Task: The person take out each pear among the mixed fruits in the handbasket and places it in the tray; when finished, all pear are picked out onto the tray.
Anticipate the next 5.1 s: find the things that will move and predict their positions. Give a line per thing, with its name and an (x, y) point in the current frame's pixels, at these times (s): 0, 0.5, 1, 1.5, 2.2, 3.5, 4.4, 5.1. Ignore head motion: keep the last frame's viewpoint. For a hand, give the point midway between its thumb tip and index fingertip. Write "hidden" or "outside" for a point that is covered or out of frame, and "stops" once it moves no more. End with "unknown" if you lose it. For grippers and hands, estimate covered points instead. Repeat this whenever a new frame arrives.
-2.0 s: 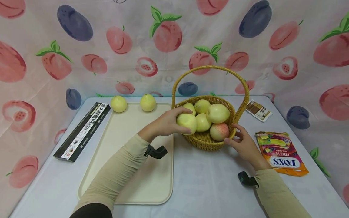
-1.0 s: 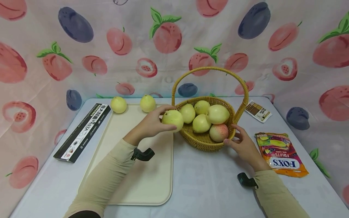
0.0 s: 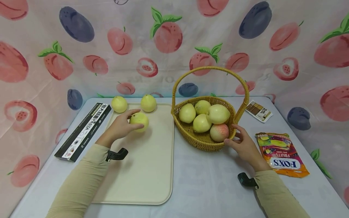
yellow pear: (139, 122) (128, 122) (119, 121) (115, 119) (114, 118) stops
left hand: (143, 117) (132, 117) (122, 115) (118, 113) (115, 112) (114, 108) (117, 102) (146, 109)

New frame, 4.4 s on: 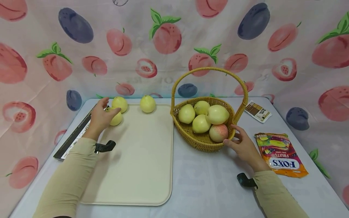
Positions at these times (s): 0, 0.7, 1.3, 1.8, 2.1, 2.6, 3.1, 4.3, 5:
large pale yellow pear: (218, 114) (218, 114) (218, 114) (218, 114) (218, 114) (218, 114) (218, 114) (217, 115) (209, 112)
left hand: (116, 103) (145, 110) (170, 116) (190, 119) (202, 117) (214, 113) (219, 109) (221, 111) (210, 109)

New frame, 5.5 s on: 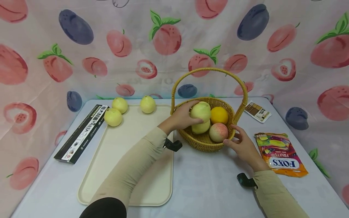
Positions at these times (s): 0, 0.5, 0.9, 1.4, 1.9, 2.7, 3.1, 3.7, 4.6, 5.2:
large pale yellow pear: (200, 113) (193, 114) (187, 115) (181, 116) (169, 118) (150, 119) (146, 120) (144, 119) stops
left hand: (202, 110) (197, 111) (192, 111) (186, 112) (173, 114) (153, 115) (149, 116) (146, 115) (147, 112) (148, 112)

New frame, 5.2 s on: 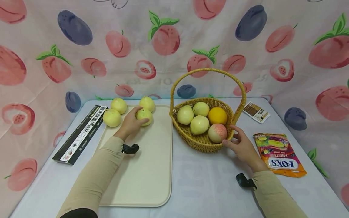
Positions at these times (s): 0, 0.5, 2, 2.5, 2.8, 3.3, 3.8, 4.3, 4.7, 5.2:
left hand: (147, 113) (145, 111) (182, 122) (196, 120) (200, 120) (204, 122) (206, 125) stops

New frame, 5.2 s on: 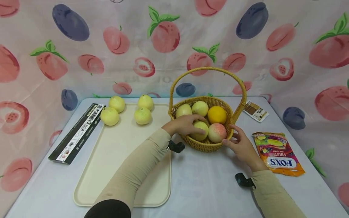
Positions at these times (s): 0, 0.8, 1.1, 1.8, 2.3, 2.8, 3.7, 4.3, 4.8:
yellow pear: (199, 131) (200, 130) (200, 127) (186, 122) (169, 122) (153, 122) (124, 128) (110, 132) (105, 132)
left hand: (207, 127) (207, 128) (206, 124) (191, 118) (174, 117) (157, 118) (128, 122) (114, 126) (109, 126)

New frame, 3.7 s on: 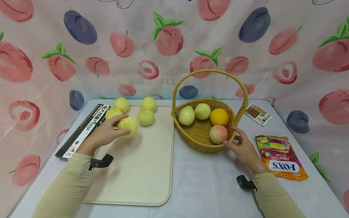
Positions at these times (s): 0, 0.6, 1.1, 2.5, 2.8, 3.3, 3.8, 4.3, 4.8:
yellow pear: (127, 128) (114, 132) (109, 132) stops
left hand: (131, 122) (118, 126) (113, 126) (110, 121) (116, 116) (147, 120) (172, 121) (184, 117) (193, 114)

